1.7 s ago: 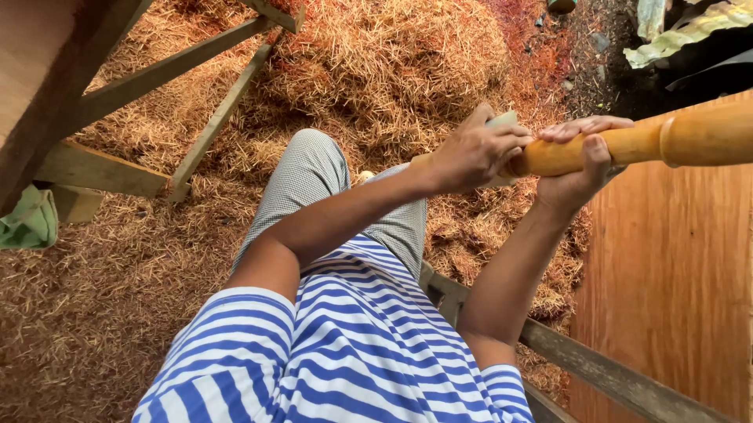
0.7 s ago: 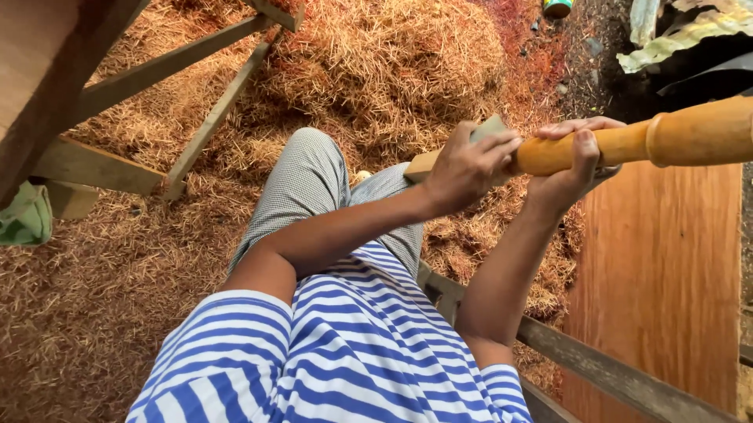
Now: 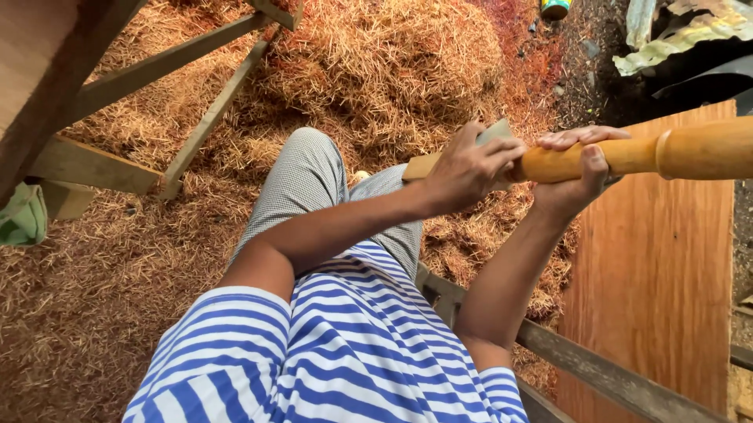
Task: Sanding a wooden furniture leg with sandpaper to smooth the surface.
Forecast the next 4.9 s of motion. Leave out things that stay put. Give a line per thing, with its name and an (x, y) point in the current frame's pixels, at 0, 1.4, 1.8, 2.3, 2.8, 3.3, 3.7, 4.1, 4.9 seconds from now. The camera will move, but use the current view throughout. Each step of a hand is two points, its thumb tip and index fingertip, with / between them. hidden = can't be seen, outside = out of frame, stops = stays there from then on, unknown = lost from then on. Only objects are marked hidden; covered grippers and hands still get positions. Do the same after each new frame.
folded grey-green sandpaper: (495, 133) (501, 134) (489, 142) (476, 143) (479, 150) (480, 143) (489, 129) (491, 127) (471, 147)
left hand: (513, 182)/(520, 150) (513, 178)/(520, 163) (495, 176)/(514, 156) (486, 175)/(505, 154) (493, 185)/(509, 157) (496, 179)/(505, 151) (510, 174)/(511, 149) (509, 177)/(514, 153) (477, 183)/(497, 161)
right hand: (591, 147)/(594, 139) (589, 176)/(585, 158) (586, 168)/(584, 149) (639, 158)/(626, 149) (648, 138)/(613, 134) (636, 129)/(597, 129) (637, 135)/(599, 130) (638, 143)/(600, 133) (632, 133)/(598, 129)

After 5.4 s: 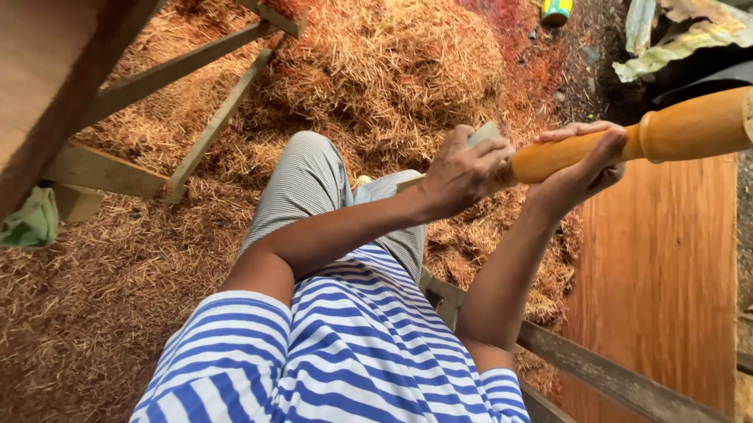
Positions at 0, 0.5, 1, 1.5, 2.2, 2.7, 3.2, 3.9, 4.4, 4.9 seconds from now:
folded grey-green sandpaper: (484, 134) (488, 134) (473, 143) (482, 151) (477, 140) (479, 141) (475, 140) (474, 135) (477, 139) (481, 139)
left hand: (508, 180)/(507, 151) (510, 179)/(505, 154) (487, 179)/(497, 155) (490, 186)/(507, 162) (494, 171)/(507, 152) (496, 177)/(504, 150) (485, 172)/(497, 148) (486, 167)/(496, 144) (491, 171)/(500, 146) (499, 171)/(506, 147)
right hand: (624, 133)/(592, 133) (623, 128)/(590, 131) (612, 128)/(582, 130) (628, 132)/(593, 134) (663, 151)/(629, 128) (634, 163)/(614, 128) (633, 143)/(609, 117) (623, 137)/(606, 113) (632, 132)/(608, 116) (643, 133)/(620, 116)

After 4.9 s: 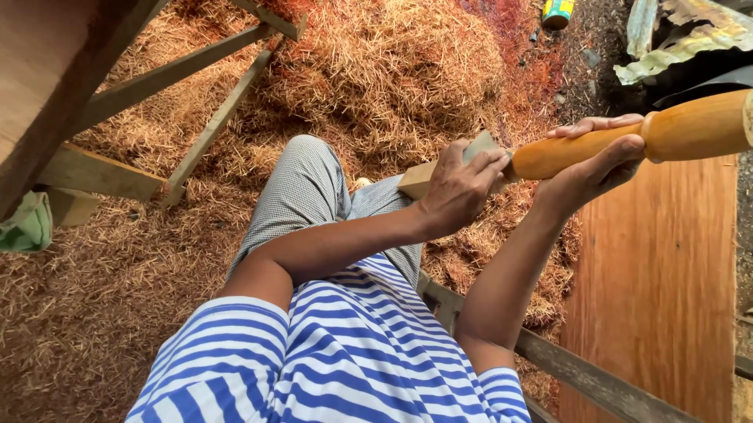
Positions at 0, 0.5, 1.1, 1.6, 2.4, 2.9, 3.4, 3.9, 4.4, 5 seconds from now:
turned wooden furniture leg: (564, 154) (559, 153) (558, 153) (559, 155) (568, 164) (562, 164) (553, 160) (549, 165) (548, 176) (558, 173)
left hand: (497, 178)/(505, 154) (506, 174)/(505, 143) (507, 173)/(509, 144) (497, 176)/(508, 149) (490, 191)/(503, 167) (492, 178)/(507, 157) (490, 181)/(494, 158) (492, 184)/(492, 159) (486, 193)/(496, 163) (498, 193)/(501, 164)
right hand: (643, 142)/(620, 124) (633, 132)/(622, 116) (627, 134)/(614, 119) (633, 143)/(613, 126) (639, 141)/(629, 135) (634, 141)/(619, 133) (611, 140)/(595, 129) (603, 154)/(586, 142) (596, 174)/(580, 154) (615, 166)/(592, 152)

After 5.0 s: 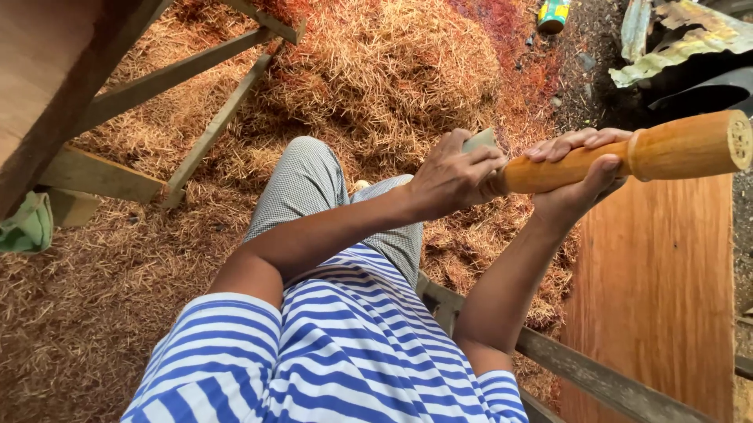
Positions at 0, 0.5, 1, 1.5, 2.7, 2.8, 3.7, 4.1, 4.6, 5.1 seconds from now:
turned wooden furniture leg: (557, 170) (565, 170) (564, 171) (571, 177) (557, 170) (555, 170) (559, 172) (560, 171) (556, 158) (559, 155)
folded grey-green sandpaper: (480, 141) (477, 155) (476, 163) (485, 162) (477, 150) (470, 155) (474, 157) (473, 161) (468, 166) (472, 161)
left hand: (498, 191)/(501, 162) (481, 188)/(499, 169) (495, 203)/(503, 173) (498, 198)/(511, 170) (486, 196)/(499, 163) (480, 192)/(493, 166) (489, 193)/(497, 169) (478, 194)/(495, 170) (477, 201)/(491, 174) (482, 191)/(496, 167)
right hand: (613, 162)/(590, 149) (631, 162)/(606, 149) (645, 168)/(617, 142) (658, 173)/(625, 151) (618, 178)/(589, 149) (614, 181)/(585, 150) (624, 185)/(592, 153) (622, 180)/(596, 146) (618, 149)/(600, 126) (620, 139)/(602, 122)

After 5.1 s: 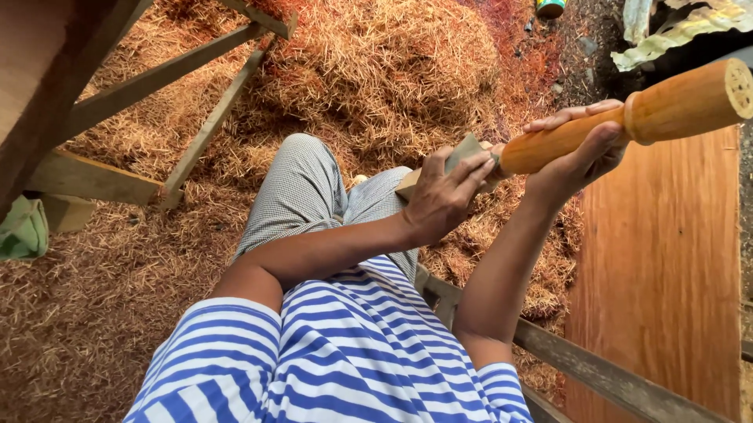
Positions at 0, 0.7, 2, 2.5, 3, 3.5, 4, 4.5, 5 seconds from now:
turned wooden furniture leg: (553, 145) (545, 172) (555, 151) (550, 157) (549, 162) (552, 165) (560, 175) stops
folded grey-green sandpaper: (465, 153) (469, 137) (458, 154) (471, 134) (473, 132) (477, 139) (479, 145) (482, 150) (483, 144)
left hand: (476, 183)/(489, 159) (493, 178)/(493, 158) (475, 185)/(483, 163) (491, 175)/(493, 151) (495, 172)/(497, 151) (494, 176)/(499, 154) (491, 155)/(500, 156) (505, 195)/(508, 169) (503, 193)/(504, 166)
right hand: (616, 127)/(597, 109) (571, 168)/(583, 142) (626, 130)/(608, 116) (613, 141)/(599, 123) (589, 148)/(591, 130) (590, 127)/(602, 129) (592, 161)/(600, 158) stops

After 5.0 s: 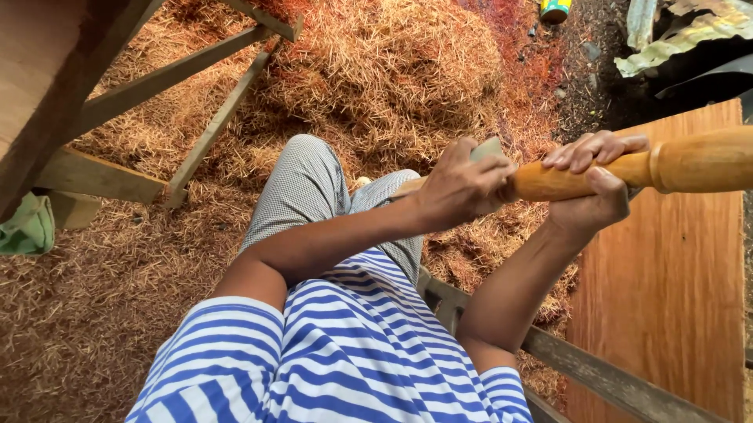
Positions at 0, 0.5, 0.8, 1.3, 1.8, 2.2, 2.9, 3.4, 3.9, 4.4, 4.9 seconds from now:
turned wooden furniture leg: (567, 179) (566, 172) (548, 149) (538, 131) (526, 124) (535, 141) (541, 160) (533, 140) (516, 137) (527, 142) (538, 147)
folded grey-green sandpaper: (487, 149) (464, 181) (436, 156) (440, 151) (443, 146) (445, 142) (431, 166) (423, 160) (421, 145) (432, 155) hidden
left hand: (507, 198)/(508, 171) (469, 214)/(484, 196) (456, 190)/(463, 168) (424, 174)/(435, 163) (421, 177)/(432, 166) (461, 170)/(468, 151) (451, 196)/(461, 173) (440, 187)/(449, 165) (434, 176)/(446, 152) (444, 183)/(457, 162) (446, 180)/(455, 162)
right hand: (598, 170)/(608, 160) (607, 153)/(615, 148) (543, 151)/(549, 128) (488, 151)/(516, 110) (485, 129)/(514, 107) (546, 153)/(533, 119) (577, 163)/(548, 136) (582, 149)/(540, 114) (544, 145)/(521, 110) (553, 146)/(534, 116) (558, 158)/(538, 125)

